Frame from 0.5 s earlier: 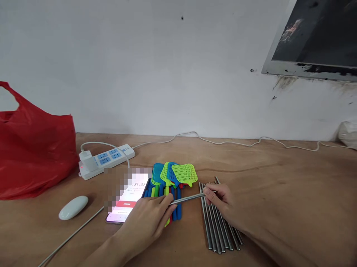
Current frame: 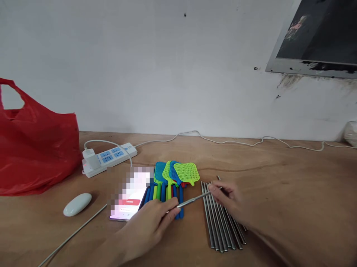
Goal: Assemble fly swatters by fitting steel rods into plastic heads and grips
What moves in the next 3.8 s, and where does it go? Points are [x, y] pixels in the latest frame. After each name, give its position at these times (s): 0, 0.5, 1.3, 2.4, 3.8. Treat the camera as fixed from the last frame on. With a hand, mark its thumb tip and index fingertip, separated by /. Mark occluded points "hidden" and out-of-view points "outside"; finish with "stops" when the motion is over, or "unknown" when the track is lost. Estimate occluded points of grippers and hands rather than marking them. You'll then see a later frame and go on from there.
steel rod: [191, 201] [191, 205] [187, 213] [191, 204] [195, 191]
left hand: [181, 211]/[176, 223] [180, 212]/[175, 223] [184, 217]/[178, 229] [181, 211]/[176, 223] [177, 203]/[173, 214]
right hand: [205, 188]/[216, 205] [202, 192]/[210, 210] [192, 206]/[205, 222] [201, 194]/[213, 208] [213, 179]/[220, 178]

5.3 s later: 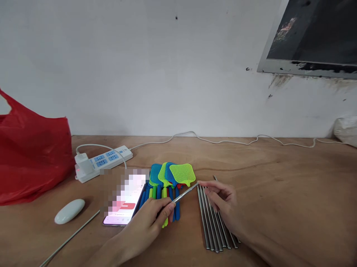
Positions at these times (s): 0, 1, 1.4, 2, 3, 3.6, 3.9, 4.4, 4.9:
steel rod: [181, 197] [204, 218] [204, 207] [204, 187] [195, 199] [184, 198] [183, 195] [179, 187] [182, 194]
lime green grip: [165, 206] [165, 208] [170, 206] [173, 214] [174, 221] [163, 225] [163, 222] [161, 215] [162, 222]
left hand: [176, 203]/[171, 224] [168, 205]/[158, 217] [167, 211]/[159, 221] [171, 218]/[166, 226] [176, 222]/[177, 222] [173, 217]/[171, 222] [175, 208]/[171, 218] [169, 203]/[172, 209] [174, 208]/[171, 219]
right hand: [204, 188]/[197, 184] [215, 171]/[212, 179] [218, 171]/[217, 177] [227, 169]/[226, 175] [214, 174]/[208, 183] [202, 186]/[192, 175] [196, 193]/[185, 183] [191, 195]/[184, 180] [198, 183]/[191, 181]

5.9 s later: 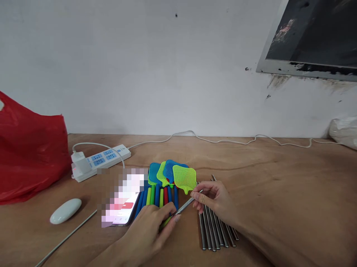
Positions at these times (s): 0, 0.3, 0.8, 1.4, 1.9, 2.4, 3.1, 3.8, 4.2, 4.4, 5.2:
steel rod: [184, 207] [183, 205] [181, 203] [180, 205] [182, 203] [178, 201] [177, 204] [178, 205] [177, 203] [177, 203] [184, 195]
lime green grip: [165, 223] [164, 224] [163, 222] [162, 223] [163, 223] [160, 220] [161, 221] [162, 223] [160, 221] [160, 222] [170, 214]
lime green swatter head: [185, 178] [185, 178] [183, 180] [185, 182] [186, 181] [203, 170] [203, 171] [206, 172] [206, 172] [207, 172] [210, 160]
steel rod: [201, 217] [201, 217] [201, 217] [201, 217] [202, 217] [184, 215] stops
left hand: [177, 215]/[172, 226] [176, 213]/[169, 226] [176, 211]/[170, 224] [175, 212]/[169, 225] [176, 211]/[170, 224] [174, 209]/[168, 222] [174, 210]/[169, 223] [174, 211]/[171, 222] [174, 210]/[170, 221] [174, 209]/[171, 220] [178, 212]/[174, 222]
right hand: [193, 191]/[192, 196] [201, 182]/[196, 174] [194, 192]/[185, 179] [189, 201]/[188, 171] [190, 199]/[190, 169] [199, 184]/[208, 162] [198, 188]/[210, 164] [209, 171]/[210, 162] [208, 172]/[205, 174] [209, 172]/[206, 175] [202, 179]/[197, 181]

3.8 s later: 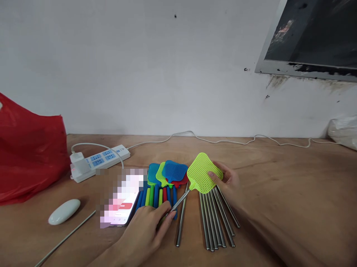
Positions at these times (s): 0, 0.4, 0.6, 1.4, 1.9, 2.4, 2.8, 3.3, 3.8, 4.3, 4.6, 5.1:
steel rod: [176, 205] [176, 203] [176, 204] [183, 195] [226, 189] [226, 192] [222, 195] [222, 198] [221, 197] hidden hidden hidden
lime green grip: [160, 223] [158, 221] [158, 222] [167, 215] [241, 214] [236, 210] [232, 215] [234, 218] [233, 223] stops
lime green swatter head: [204, 173] [204, 172] [205, 173] [209, 160] [200, 152] [207, 159] [205, 164] stops
steel rod: [182, 215] [182, 215] [182, 215] [182, 215] [182, 215] [188, 215] [198, 218] [198, 218] [198, 218] [198, 218] [199, 223] [195, 219]
left hand: [173, 212]/[170, 222] [172, 210]/[169, 221] [173, 210]/[169, 220] [176, 213]/[173, 223] [166, 228]/[181, 227] [167, 240]/[194, 227] [178, 243]/[197, 238] [174, 224]/[188, 214] [172, 217]/[182, 213] [170, 214]/[179, 216] [169, 210]/[177, 215] [167, 203]/[170, 211]
right hand: [208, 171]/[208, 162] [207, 172]/[204, 175] [208, 173]/[205, 176] [200, 179]/[196, 182] [211, 168]/[214, 174] [215, 176]/[216, 177] [214, 180]/[215, 180] [212, 178]/[212, 181] [204, 180]/[200, 179] [195, 188]/[191, 183] [194, 221]/[188, 186] [199, 206]/[189, 193]

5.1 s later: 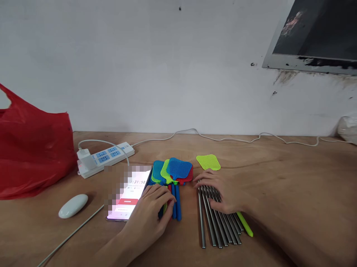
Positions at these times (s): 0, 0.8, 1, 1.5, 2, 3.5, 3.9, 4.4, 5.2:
steel rod: [201, 216] [191, 216] [200, 220] [192, 220] [192, 222] [191, 196] [190, 200] [195, 192] [194, 193]
left hand: [173, 200]/[176, 207] [172, 199]/[175, 207] [173, 198]/[175, 207] [175, 203]/[177, 213] [175, 204]/[174, 216] [180, 205]/[180, 217] [178, 203]/[171, 208] [170, 195]/[169, 208] [177, 203]/[173, 217]
right hand: [204, 203]/[195, 190] [200, 201]/[193, 202] [201, 203]/[194, 204] [202, 208]/[196, 205] [202, 208]/[196, 206] [202, 192]/[199, 192] [200, 196]/[194, 197] [206, 188]/[212, 193] [202, 181]/[215, 196]

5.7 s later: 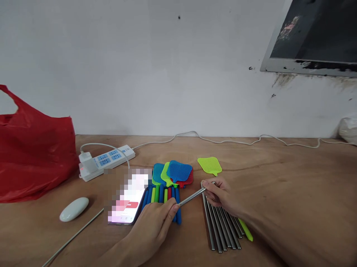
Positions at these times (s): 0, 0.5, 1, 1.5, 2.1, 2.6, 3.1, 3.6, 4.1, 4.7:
steel rod: [194, 195] [194, 196] [195, 196] [195, 199] [195, 195] [194, 196] [199, 208] [192, 223] [196, 226] [197, 220]
left hand: [177, 205]/[172, 222] [176, 206]/[171, 224] [176, 207]/[170, 225] [177, 208]/[172, 227] [176, 206]/[171, 226] [177, 204]/[173, 220] [178, 215]/[172, 234] [174, 225]/[170, 236] [179, 233]/[172, 247] [169, 225]/[163, 241]
right hand: [202, 181]/[214, 197] [202, 183]/[212, 198] [203, 181]/[213, 198] [200, 187]/[212, 201] [202, 182]/[214, 197] [199, 190]/[210, 203] [206, 200]/[218, 215] [208, 226]/[208, 228] [212, 223]/[219, 234] [222, 215]/[229, 225]

